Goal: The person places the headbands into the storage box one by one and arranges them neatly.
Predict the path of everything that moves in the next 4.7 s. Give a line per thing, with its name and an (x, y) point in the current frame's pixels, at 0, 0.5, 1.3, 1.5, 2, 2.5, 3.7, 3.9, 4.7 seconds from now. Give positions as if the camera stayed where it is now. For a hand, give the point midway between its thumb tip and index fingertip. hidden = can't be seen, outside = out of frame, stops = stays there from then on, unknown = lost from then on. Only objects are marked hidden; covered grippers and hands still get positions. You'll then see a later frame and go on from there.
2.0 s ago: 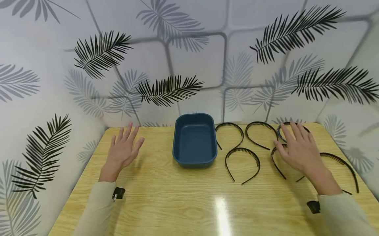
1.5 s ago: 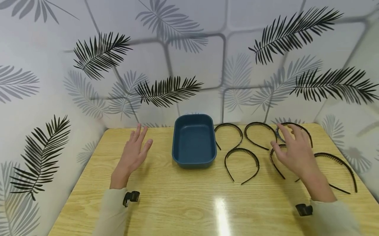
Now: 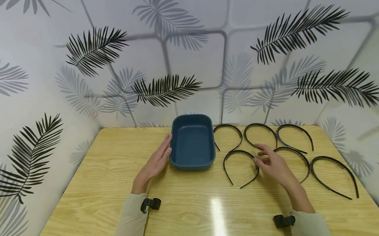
black toothed headband: (241, 167) (241, 167) (240, 167) (242, 165) (242, 163) (240, 158) (219, 141) (214, 137) (199, 130)
right hand: (250, 149) (248, 156) (248, 159) (249, 157) (251, 154) (251, 148) (231, 135) (227, 131) (212, 125)

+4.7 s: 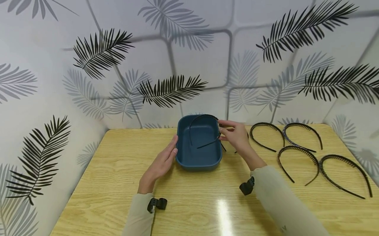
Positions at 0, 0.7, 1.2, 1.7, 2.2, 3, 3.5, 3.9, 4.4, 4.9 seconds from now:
black toothed headband: (205, 130) (200, 130) (195, 133) (196, 136) (196, 136) (198, 139) stops
right hand: (218, 125) (211, 124) (205, 125) (203, 127) (204, 127) (212, 125) (229, 125) (240, 128) (243, 134) (242, 138)

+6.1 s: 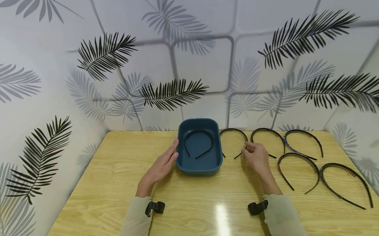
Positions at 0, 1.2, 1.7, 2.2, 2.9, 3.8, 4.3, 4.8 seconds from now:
black toothed headband: (233, 142) (236, 139) (238, 134) (234, 132) (220, 135) (202, 137) (197, 140) (196, 139)
right hand: (240, 143) (246, 138) (248, 135) (244, 132) (232, 135) (215, 135) (207, 134) (205, 133)

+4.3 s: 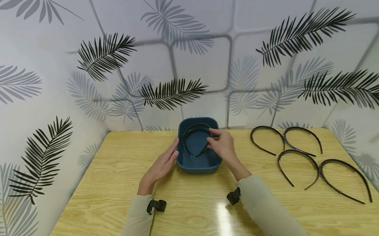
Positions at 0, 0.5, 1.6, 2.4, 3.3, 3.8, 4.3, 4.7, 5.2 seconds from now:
right hand: (207, 132) (205, 132) (207, 133) (215, 138) (238, 139) (266, 142) (296, 144) (323, 144) (338, 150)

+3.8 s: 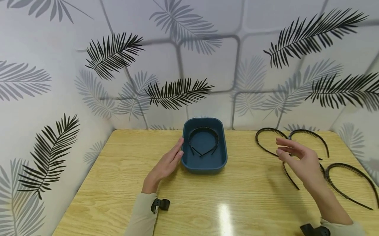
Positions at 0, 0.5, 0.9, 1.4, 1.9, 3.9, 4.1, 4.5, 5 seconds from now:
black toothed headband: (352, 184) (352, 184) (352, 184) (352, 184) (352, 184) hidden hidden hidden (322, 169)
right hand: (271, 143) (303, 147) (330, 147) (346, 154) (347, 159) unknown

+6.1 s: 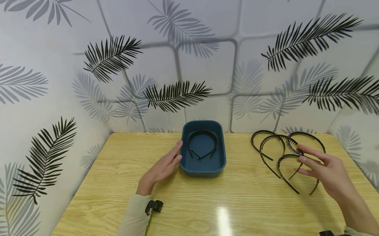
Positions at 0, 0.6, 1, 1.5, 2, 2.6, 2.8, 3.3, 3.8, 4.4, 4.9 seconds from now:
black toothed headband: (282, 155) (265, 149) (257, 143) (245, 136) (230, 131) (215, 129) (211, 132) (206, 136) (201, 138) stops
right hand: (290, 149) (275, 143) (268, 138) (256, 131) (242, 126) (229, 125) (225, 127) (219, 129) (212, 131) stops

